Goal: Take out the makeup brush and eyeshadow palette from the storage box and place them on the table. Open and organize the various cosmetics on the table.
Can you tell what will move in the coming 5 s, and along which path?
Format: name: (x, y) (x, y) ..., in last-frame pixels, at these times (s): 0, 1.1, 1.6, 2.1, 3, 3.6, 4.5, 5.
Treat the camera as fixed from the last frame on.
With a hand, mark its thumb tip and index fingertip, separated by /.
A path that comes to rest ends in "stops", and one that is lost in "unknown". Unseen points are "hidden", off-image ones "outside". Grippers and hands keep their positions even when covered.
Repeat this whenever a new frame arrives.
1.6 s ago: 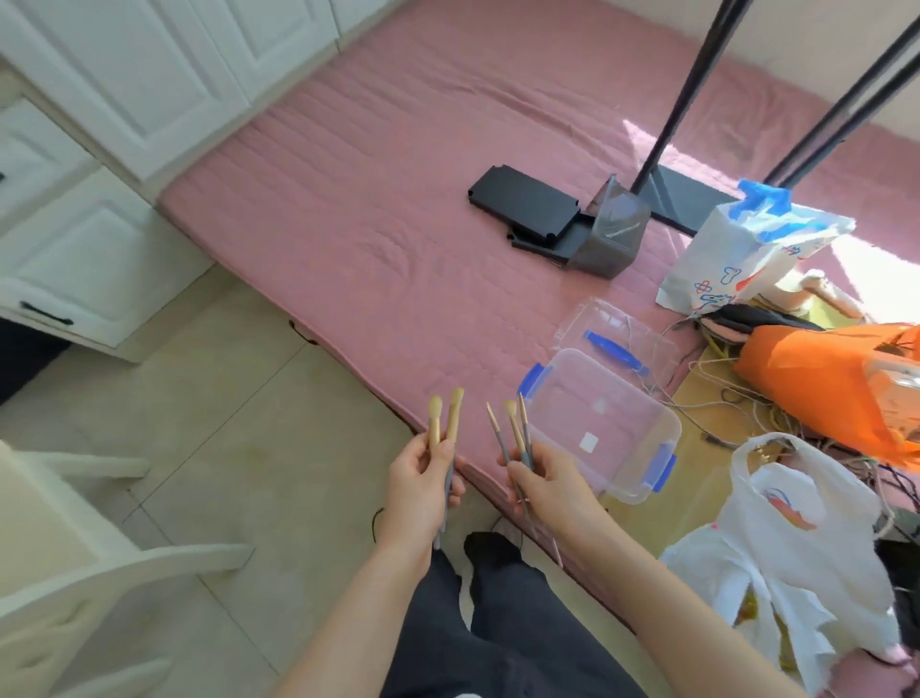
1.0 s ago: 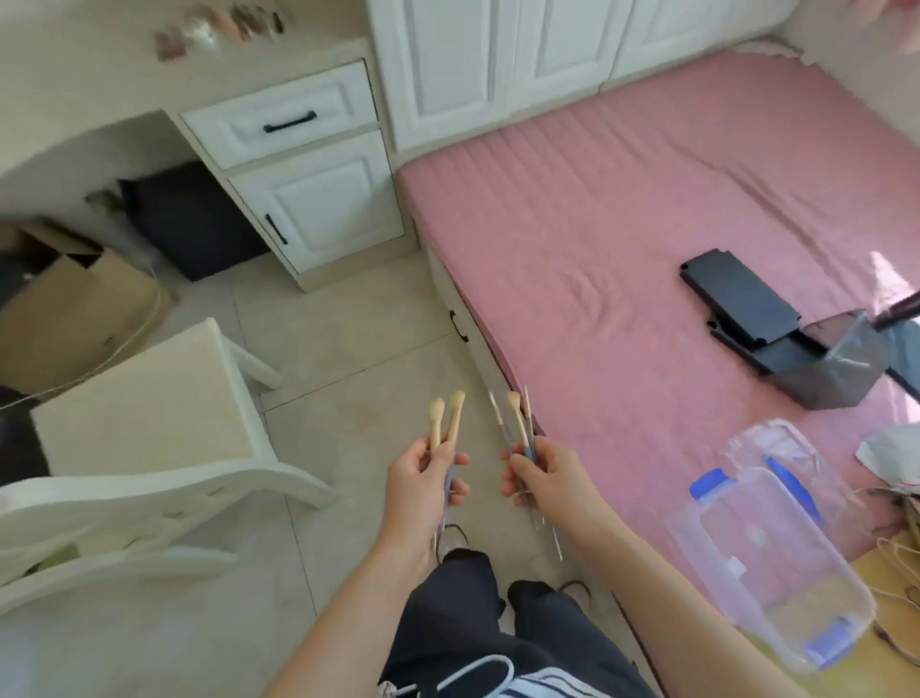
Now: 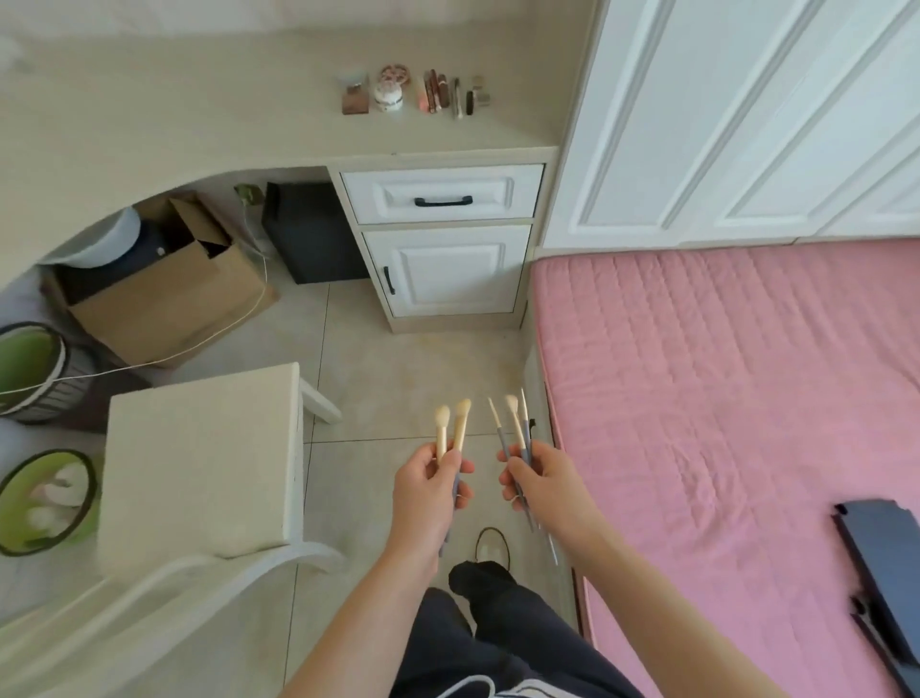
pair of thick makeup brushes: (450, 461) (427, 162) (462, 104) (495, 79) (511, 90) stops
bunch of thin makeup brushes: (523, 461) (496, 167) (510, 105) (522, 86) (525, 89) stops
left hand: (453, 449)/(464, 453) (428, 152)/(437, 153) (462, 94)/(470, 96) (496, 76)/(501, 68) (509, 85)/(512, 86) (497, 90)/(501, 88) (484, 70)/(491, 70) (427, 90)/(427, 78)
right hand: (512, 459)/(499, 459) (490, 165)/(479, 166) (506, 101)/(496, 103) (520, 83)/(511, 82) (521, 84)/(519, 89) (528, 89)/(526, 93) (523, 81)/(522, 88) (471, 76)/(469, 73)

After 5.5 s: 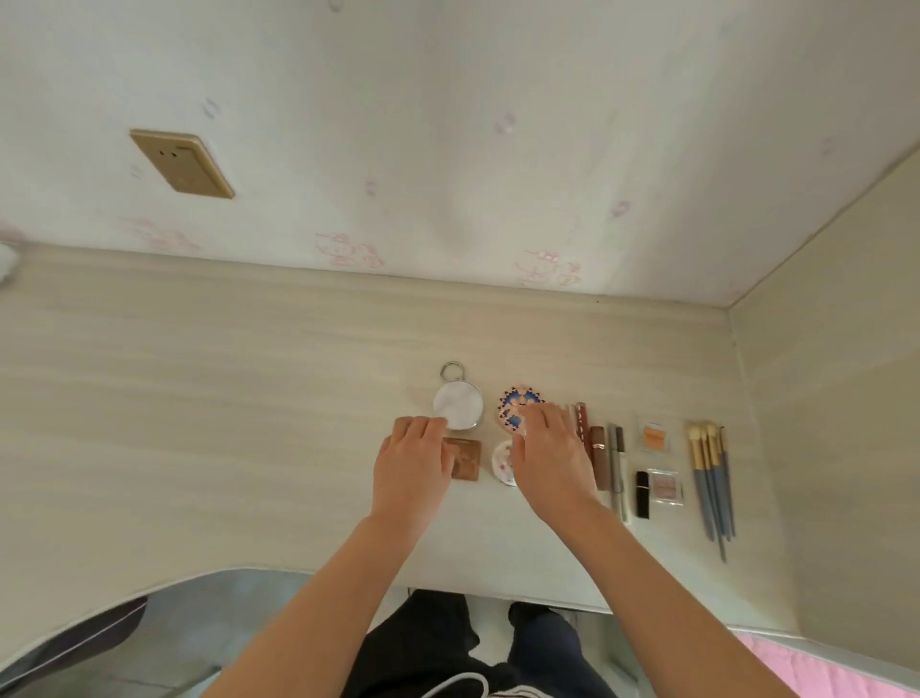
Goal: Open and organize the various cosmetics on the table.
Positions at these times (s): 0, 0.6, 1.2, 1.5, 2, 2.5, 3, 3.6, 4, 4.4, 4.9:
silver compact with ring: (457, 404) (456, 403) (450, 403) (435, 396) (386, 371) (285, 373) (219, 394) (254, 387) (260, 397) (227, 442) (196, 455)
left hand: (440, 453)/(443, 435) (437, 405)/(429, 403) (432, 408)/(432, 398) (421, 396)/(416, 381) (374, 380)/(371, 353) (271, 406)/(280, 349) (205, 431)/(223, 380) (241, 424)/(259, 367) (252, 432)/(264, 372) (223, 476)/(233, 413) (199, 482)/(204, 438)
right hand: (523, 435)/(524, 414) (465, 408)/(487, 389) (466, 400)/(480, 394) (453, 385)/(462, 386) (413, 352)/(413, 352) (314, 358)/(309, 348) (208, 422)/(209, 376) (244, 416)/(250, 372) (253, 428)/(252, 376) (218, 471)/(222, 421) (180, 484)/(193, 434)

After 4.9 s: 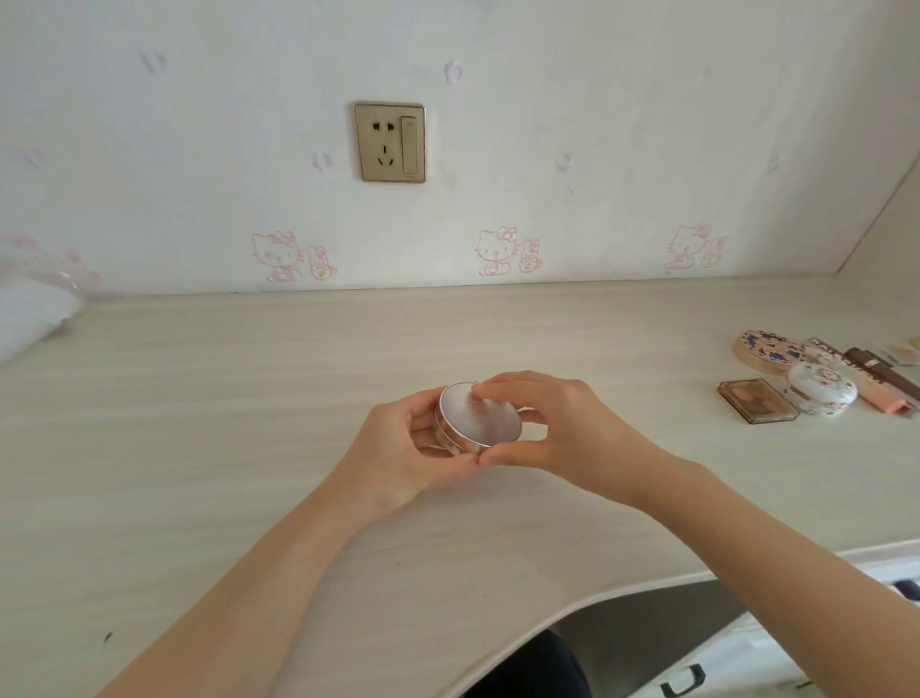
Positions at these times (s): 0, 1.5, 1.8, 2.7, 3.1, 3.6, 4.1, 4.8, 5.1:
silver compact with ring: (477, 419) (461, 421) (469, 443) (469, 467) (471, 471) (467, 465) (465, 463) (454, 438) (425, 381)
left hand: (482, 467)/(480, 397) (482, 475)/(475, 392) (485, 504)/(475, 396) (486, 520)/(458, 411) (485, 521)/(444, 402) (479, 509)/(453, 447) (489, 512)/(440, 440) (457, 469)/(441, 418) (432, 405)/(416, 370)
right hand: (476, 457)/(468, 390) (478, 418)/(451, 392) (485, 455)/(463, 406) (490, 484)/(467, 432) (490, 491)/(467, 438) (484, 429)/(460, 417) (492, 431)/(490, 378) (473, 468)/(470, 418) (441, 397)/(437, 365)

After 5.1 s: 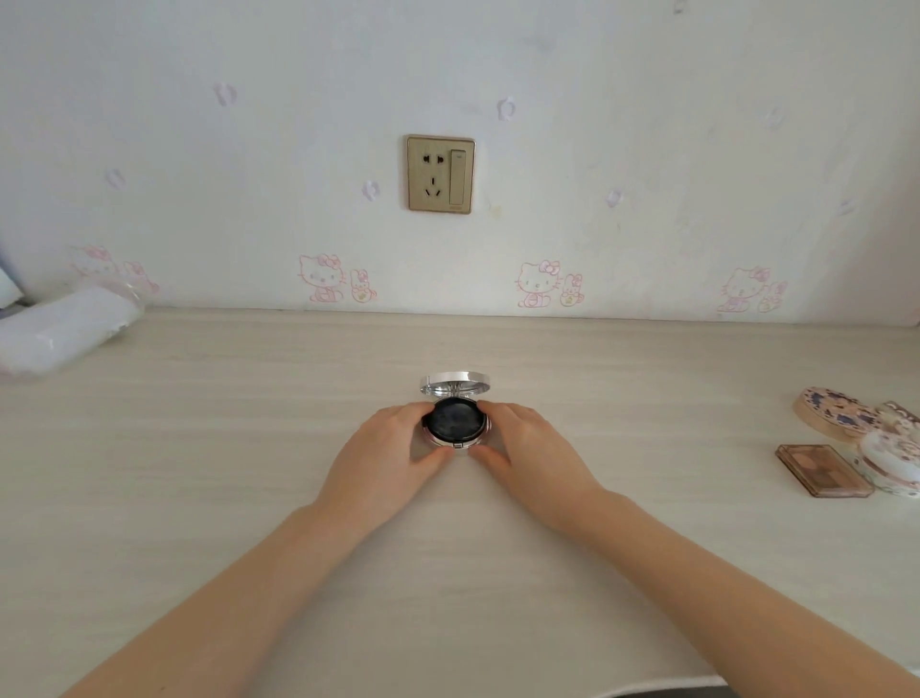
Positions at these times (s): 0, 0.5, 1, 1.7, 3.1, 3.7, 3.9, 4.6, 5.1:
silver compact with ring: (456, 417) (434, 361) stops
blue-patterned rose gold compact: (837, 412) (837, 412) (837, 412) (837, 412) (832, 408) (831, 399) (820, 378) (674, 410) (577, 449)
left hand: (460, 445)/(447, 405) (434, 379)/(420, 361) (431, 374)/(418, 348) (531, 437)/(537, 410) (835, 407)/(780, 403) (818, 395)/(799, 372) (803, 375)/(792, 358) (657, 408)/(650, 381) (554, 436)/(556, 431)
right hand: (470, 437)/(469, 402) (449, 378)/(450, 356) (448, 373)/(452, 347) (619, 445)/(616, 400) (851, 400)/(895, 425) (852, 387)/(869, 376) (839, 367)/(860, 351) (704, 413)/(695, 361) (573, 494)/(577, 402)

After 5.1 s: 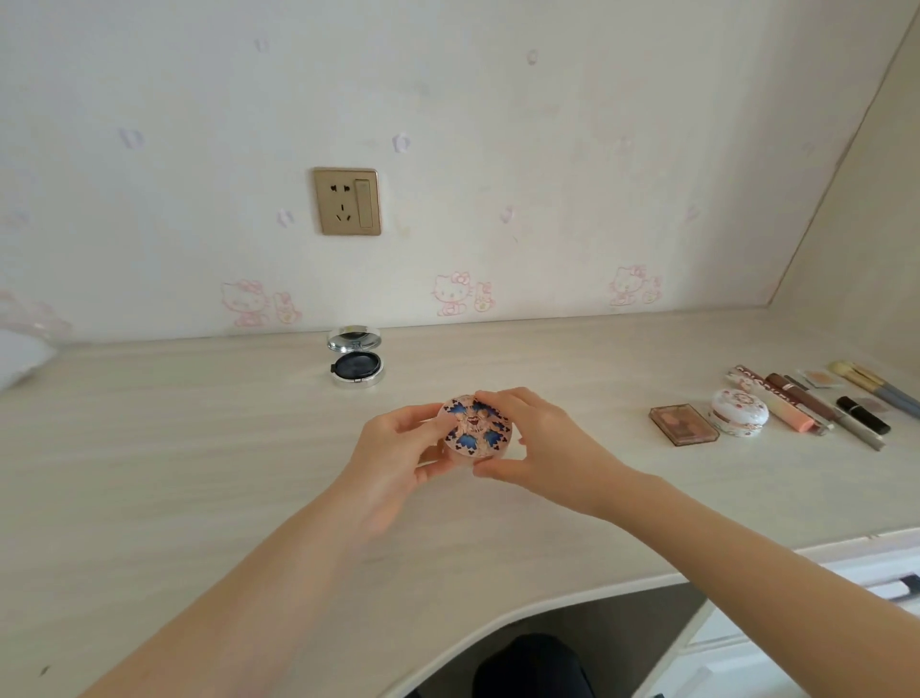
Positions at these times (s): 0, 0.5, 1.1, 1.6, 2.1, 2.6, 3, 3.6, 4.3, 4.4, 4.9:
blue-patterned rose gold compact: (476, 427) (453, 425) (445, 443) (445, 456) (438, 467) (438, 466) (439, 465) (441, 465) (440, 451) (440, 440) (430, 381)
left hand: (454, 418)/(459, 415) (429, 408)/(446, 403) (419, 425)/(446, 418) (429, 462)/(441, 430) (437, 494)/(426, 440) (432, 491)/(432, 458) (434, 490)/(429, 457) (431, 499)/(422, 471) (429, 492)/(422, 467) (430, 475)/(421, 458) (418, 403)/(404, 408)
right hand: (471, 464)/(472, 387) (442, 458)/(447, 392) (451, 475)/(435, 402) (442, 478)/(429, 428) (435, 470)/(425, 439) (435, 435)/(420, 438) (432, 421)/(437, 442) (457, 402)/(452, 400) (445, 476)/(453, 437) (445, 462)/(452, 427) (439, 396)/(440, 376)

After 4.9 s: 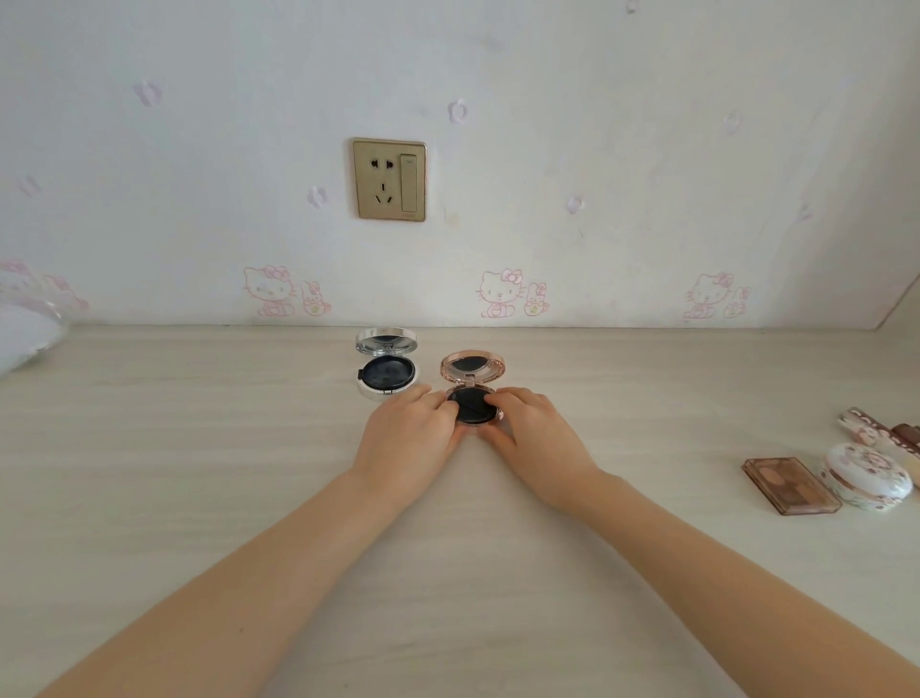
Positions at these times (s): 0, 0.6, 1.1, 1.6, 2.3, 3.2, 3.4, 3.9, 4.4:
blue-patterned rose gold compact: (471, 400) (463, 375) stops
white floral round compact: (867, 476) (867, 476) (867, 476) (867, 476) (866, 480) (904, 480) (870, 474) (717, 492) (578, 511)
left hand: (457, 427)/(440, 428) (440, 412)/(433, 405) (474, 420)/(462, 411) (682, 464)/(679, 444) (873, 464)/(809, 457) (898, 498)/(885, 445) (879, 524)/(854, 438) (731, 545)/(708, 450) (602, 563)/(577, 480)
right hand: (482, 421)/(484, 394) (473, 395)/(477, 373) (520, 406)/(520, 372) (754, 462)/(743, 425) (905, 457)/(902, 489) (917, 480)/outside (895, 468)/(889, 454) (744, 479)/(732, 474) (597, 505)/(579, 457)

